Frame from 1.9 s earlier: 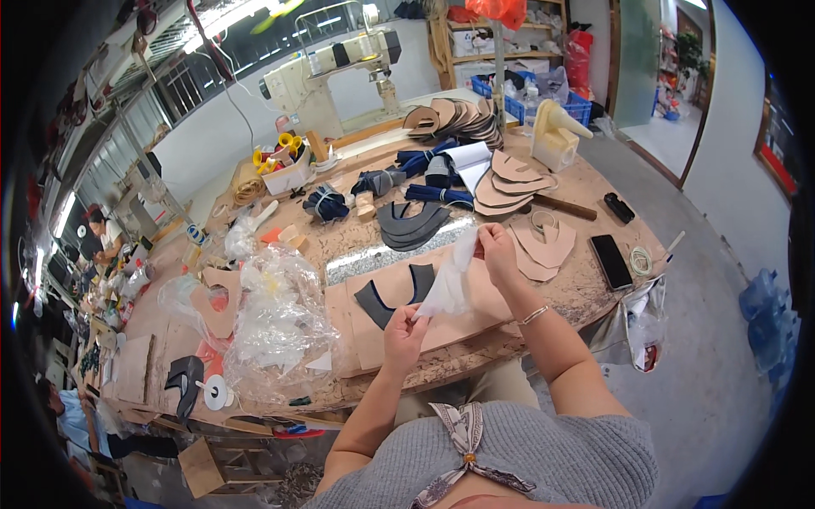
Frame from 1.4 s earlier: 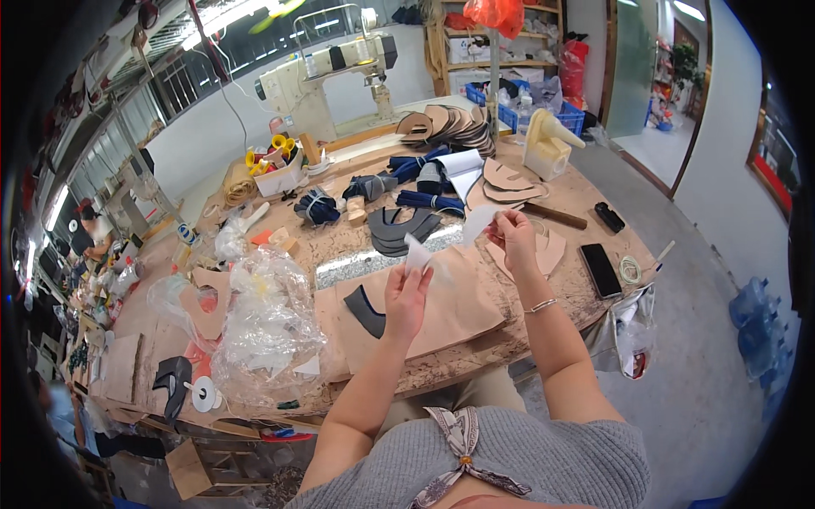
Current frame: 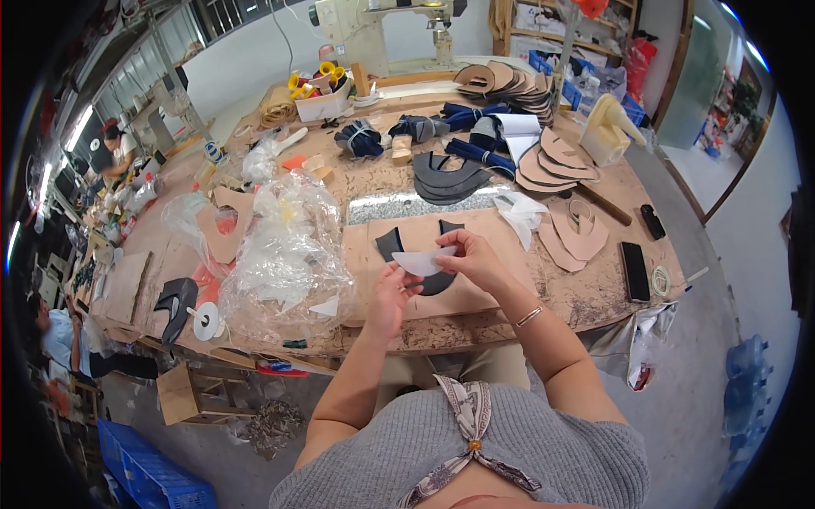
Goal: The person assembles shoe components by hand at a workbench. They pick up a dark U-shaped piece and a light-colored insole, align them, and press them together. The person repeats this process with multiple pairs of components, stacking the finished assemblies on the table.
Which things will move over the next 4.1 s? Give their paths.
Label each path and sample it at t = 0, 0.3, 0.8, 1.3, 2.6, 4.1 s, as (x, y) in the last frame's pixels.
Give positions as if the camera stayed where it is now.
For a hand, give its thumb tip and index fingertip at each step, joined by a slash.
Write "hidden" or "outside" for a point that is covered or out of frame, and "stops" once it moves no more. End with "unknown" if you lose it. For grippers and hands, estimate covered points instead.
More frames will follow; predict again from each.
small translucent white insert: (423, 261) (428, 275) (425, 279) (424, 275) (445, 299) (445, 299)
tan U-shaped lining piece: (577, 238) (577, 238) (577, 238) (577, 238) (455, 252) (448, 243)
left hand: (400, 269)/(412, 263) (413, 273)/(405, 262) (413, 276)/(402, 261) (452, 326)/(434, 277) (417, 230)/(425, 218) (440, 283)/(437, 234)
right hand: (436, 261)/(437, 245) (441, 274)/(443, 253) (441, 278)/(443, 257) (446, 295)/(448, 271) (490, 246)/(487, 242) (447, 269)/(448, 260)

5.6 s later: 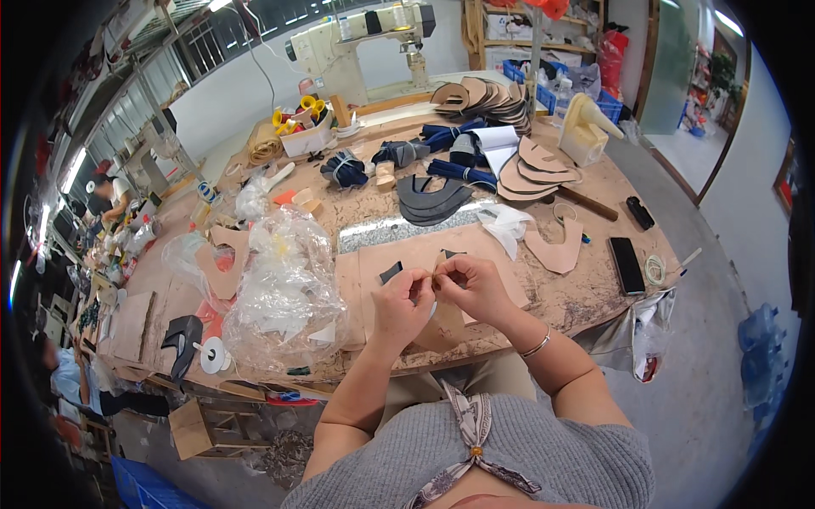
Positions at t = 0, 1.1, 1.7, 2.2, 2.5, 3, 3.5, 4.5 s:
tan U-shaped lining piece: (442, 318) (418, 286) (436, 271) (354, 247) (431, 273) (395, 306) (444, 329) (393, 306)
left hand: (426, 280)/(426, 275) (397, 252)/(402, 252) (403, 245)/(409, 245) (337, 226)/(347, 225) (385, 221)/(396, 216) (376, 261)/(392, 253) (423, 275)/(438, 272) (365, 256)/(379, 251)
right hand: (439, 279)/(438, 280) (445, 285)/(450, 285) (449, 258)/(448, 267) (557, 373)/(559, 369) (472, 328)/(474, 286) (418, 330)/(404, 300) (503, 266)/(462, 274) (572, 333)/(575, 329)

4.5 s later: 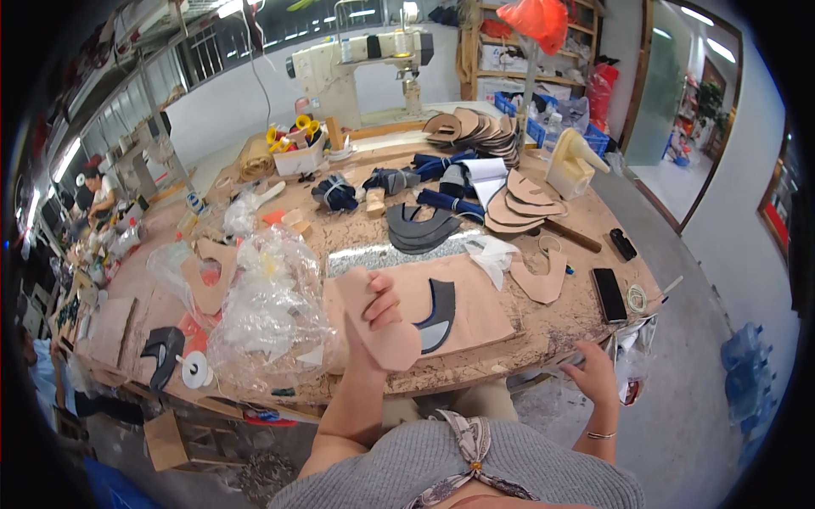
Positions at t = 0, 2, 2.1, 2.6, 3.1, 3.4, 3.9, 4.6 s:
tan U-shaped lining piece: (383, 332) (418, 329) (416, 329) (415, 328) (414, 318) (414, 320) (409, 316) (407, 318)
left hand: (356, 281)/(372, 278) (402, 337)/(383, 312) (398, 329)/(379, 303) (379, 298)/(366, 277) (430, 334)/(407, 293) (456, 361)/(433, 306) (461, 366)/(444, 313) (466, 370)/(438, 327)
right hand: (556, 360)/(558, 355) (441, 322)/(452, 323) (441, 324)/(451, 324) (439, 324)/(449, 324) (439, 324)/(450, 323) (444, 295)/(449, 295) (443, 286)/(449, 285) (436, 304)/(430, 286)

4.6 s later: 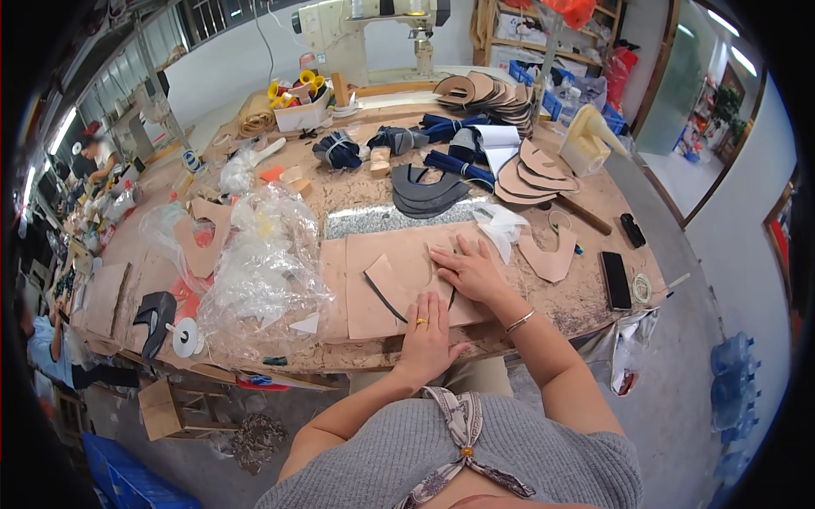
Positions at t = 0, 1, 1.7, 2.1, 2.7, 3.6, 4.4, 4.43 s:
dark gray U-shaped shoe upper: (385, 300) (422, 317) hidden hidden hidden hidden hidden hidden
tan U-shaped lining piece: (410, 288) (415, 297) (542, 166) (549, 167) stops
stack of tan-lined shoe uppers: (518, 185) (518, 185) (518, 185) (518, 185) (523, 185) (528, 187) (437, 173) (417, 183)
left hand: (467, 345)/(441, 298) (407, 319)/(404, 308) (427, 313)/(424, 300) (425, 315)/(423, 304) (432, 321)/(431, 308) (436, 326)/(433, 311) (436, 323)/(433, 305) (436, 323)/(433, 304)
right hand: (440, 273)/(435, 253) (412, 329)/(400, 308) (510, 199)/(513, 181) (422, 203)/(426, 189) (533, 175)/(547, 156) (547, 167)/(547, 165) (462, 178)/(457, 162) (447, 185)/(439, 172)

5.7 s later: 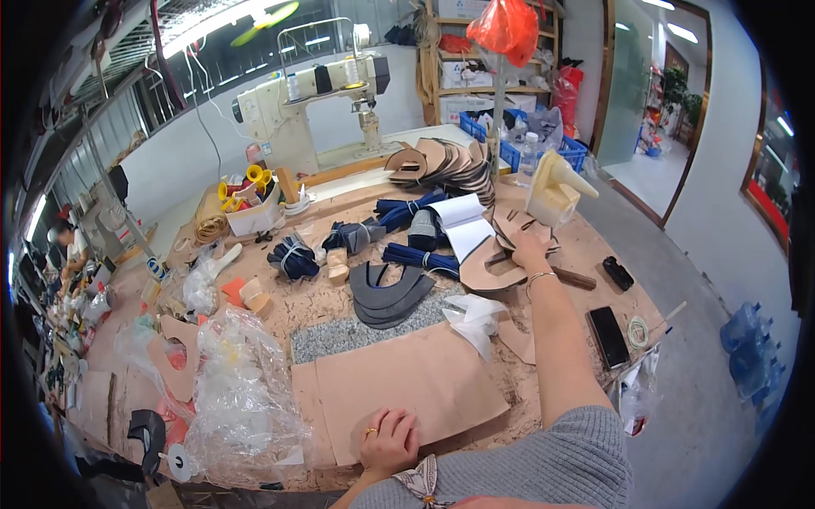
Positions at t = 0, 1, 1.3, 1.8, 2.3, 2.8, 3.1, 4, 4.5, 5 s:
dark gray U-shaped shoe upper: hidden hidden hidden hidden hidden (372, 442) (399, 455) (384, 472) stops
bunch of translucent white inserts: (475, 318) (475, 318) (475, 318) (475, 318) (475, 318) (475, 318) (482, 304) (416, 364) (403, 368) (412, 359)
tan U-shaped lining piece: (521, 230) (495, 257) stops
left hand: (413, 430)/(412, 418) (415, 425)/(412, 413) (416, 425)/(414, 413) (417, 422)/(413, 412) (416, 422)/(413, 411) (424, 428)/(407, 402) (426, 445)/(421, 422) (414, 389)/(409, 370) (407, 387)/(397, 372) (414, 384)/(404, 371)
right hand: (518, 252)/(520, 233) (515, 285)/(507, 266) (484, 287)/(472, 266) (380, 293)/(382, 286) (388, 285)/(389, 283) (446, 362)/(444, 352) (488, 313)/(490, 306) (450, 373)/(452, 351) (446, 400)/(444, 392) (464, 357)/(456, 356)

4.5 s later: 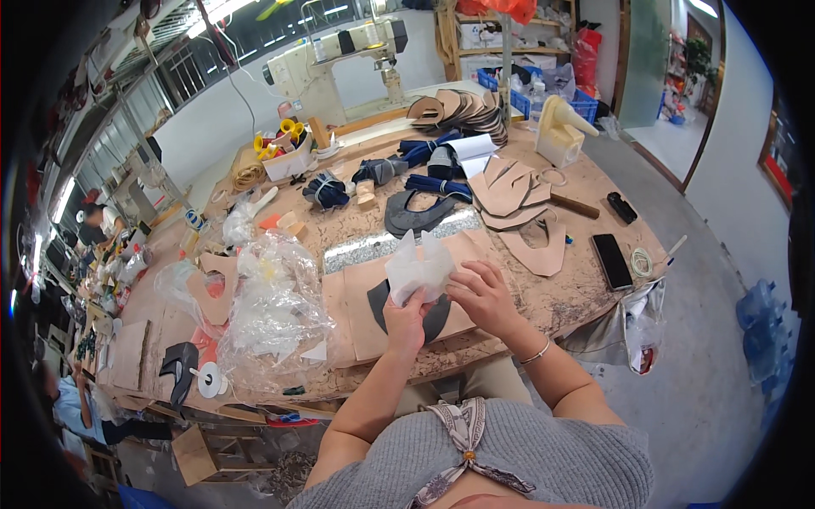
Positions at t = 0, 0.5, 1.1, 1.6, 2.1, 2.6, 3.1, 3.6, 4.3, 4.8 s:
bunch of translucent white inserts: (419, 267) (428, 263) (367, 249) stops
small translucent white insert: hidden hidden (454, 270) (418, 342) (418, 329) (419, 330) (409, 325) (435, 321) stops
tan U-shaped lining piece: (540, 257) (540, 257) (540, 257) (540, 257) (540, 257) (540, 257) (540, 257) (537, 252) (537, 254) (543, 236)
left hand: (423, 286)/(415, 274) (429, 285)/(420, 275) (363, 260)/(333, 241) (411, 343)/(407, 332) (408, 333)/(396, 316) (407, 335)/(395, 312) (439, 368)/(417, 325) (461, 361)/(439, 325) unknown
right hand: (456, 296)/(454, 286) (472, 258)/(466, 258) (476, 271)/(468, 273) (431, 343)/(430, 333) (431, 328)/(438, 309) (431, 332)/(436, 315) (442, 333)/(437, 322) (535, 274)/(538, 256) (552, 278)/(544, 267) (562, 239)/(559, 242)

